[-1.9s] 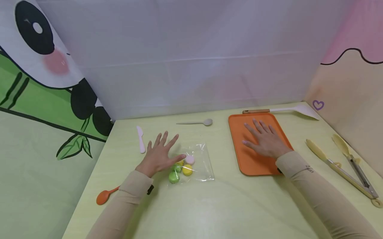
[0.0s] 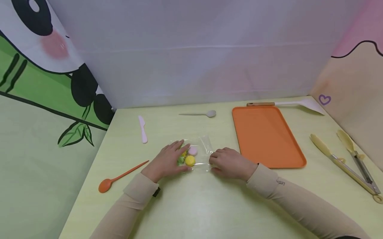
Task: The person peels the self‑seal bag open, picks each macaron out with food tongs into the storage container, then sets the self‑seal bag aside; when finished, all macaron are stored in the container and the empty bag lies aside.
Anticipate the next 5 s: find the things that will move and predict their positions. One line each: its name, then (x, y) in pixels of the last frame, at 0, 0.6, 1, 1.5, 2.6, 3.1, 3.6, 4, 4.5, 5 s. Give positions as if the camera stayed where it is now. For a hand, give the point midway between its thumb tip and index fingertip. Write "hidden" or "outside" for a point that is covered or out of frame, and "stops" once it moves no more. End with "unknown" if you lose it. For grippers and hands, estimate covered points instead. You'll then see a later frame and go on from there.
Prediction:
right hand: (207, 167) (211, 163) (210, 161) (217, 157) (209, 150) (210, 144) (217, 142) (211, 151) (204, 151) (204, 152)

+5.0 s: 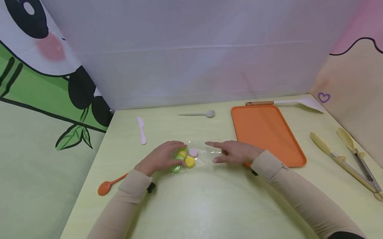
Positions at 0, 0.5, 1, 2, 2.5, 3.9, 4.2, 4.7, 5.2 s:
yellow food tongs: (347, 161) (347, 161) (347, 161) (346, 158) (346, 157) (228, 150) (225, 150) (220, 150) (225, 152)
right hand: (204, 153) (195, 155) (195, 154) unknown

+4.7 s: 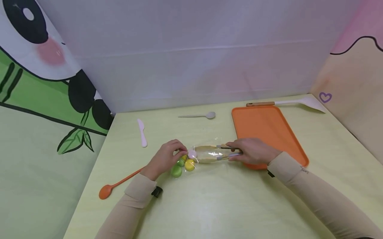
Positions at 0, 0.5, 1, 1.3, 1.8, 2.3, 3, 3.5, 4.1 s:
yellow food tongs: (220, 153) (226, 154) (275, 151) (282, 139) (281, 137) (256, 154) (220, 161) (220, 158) (251, 151)
pink macaron: (192, 155) (199, 155) (242, 143) (254, 129) stops
yellow macaron: (190, 165) (190, 165) (190, 165) (190, 165) (190, 165) (190, 165) (190, 165) (192, 163) (222, 150)
right hand: (222, 153) (231, 156) (278, 154) (287, 143) (286, 140) (259, 155) (224, 161) (222, 157) (253, 153)

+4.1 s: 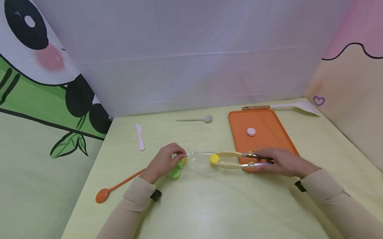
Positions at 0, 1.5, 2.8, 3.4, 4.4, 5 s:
clear self-seal plastic bag: (198, 163) (196, 167) (191, 174) (191, 173) (197, 172) (199, 169)
yellow food tongs: (244, 161) (258, 163) (207, 171) (204, 171) (225, 170) (226, 164)
yellow macaron: (215, 159) (251, 155) stops
yellow macaron: (183, 161) (183, 161) (183, 161) (183, 161) (190, 173) (190, 181)
green macaron: (179, 165) (179, 165) (179, 165) (179, 165) (188, 175) (186, 173)
left hand: (181, 157) (178, 160) (175, 163) (175, 162) (177, 160) (180, 159)
right hand: (247, 163) (260, 165) (209, 170) (207, 170) (228, 173) (229, 166)

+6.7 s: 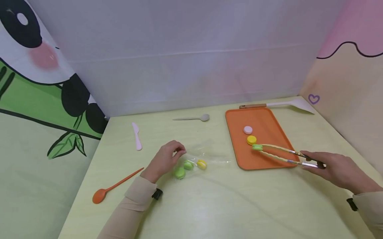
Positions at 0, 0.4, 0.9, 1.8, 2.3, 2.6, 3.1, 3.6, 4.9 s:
yellow food tongs: (290, 157) (289, 155) (294, 156) (246, 159) (248, 158) (237, 158) (225, 159) (235, 160) (292, 138)
yellow macaron: (202, 165) (202, 165) (202, 165) (202, 165) (202, 165) (202, 165) (198, 165) (206, 161) (263, 130)
right hand: (296, 161) (294, 158) (301, 160) (252, 161) (255, 161) (241, 158) (231, 158) (242, 161) (296, 141)

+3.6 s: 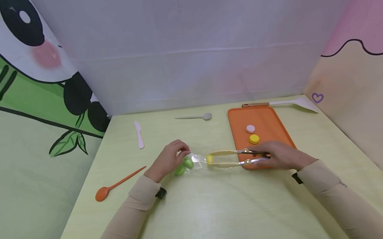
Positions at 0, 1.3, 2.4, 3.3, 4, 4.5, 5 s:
yellow food tongs: (238, 159) (296, 137) (256, 160) (217, 159) (223, 158) (287, 150) (296, 144)
yellow macaron: (210, 159) (267, 129) stops
green macaron: (188, 163) (188, 163) (188, 163) (188, 163) (202, 158) (258, 142) (275, 138)
right hand: (244, 160) (300, 141) (260, 161) (220, 158) (228, 159) (291, 154) (301, 149)

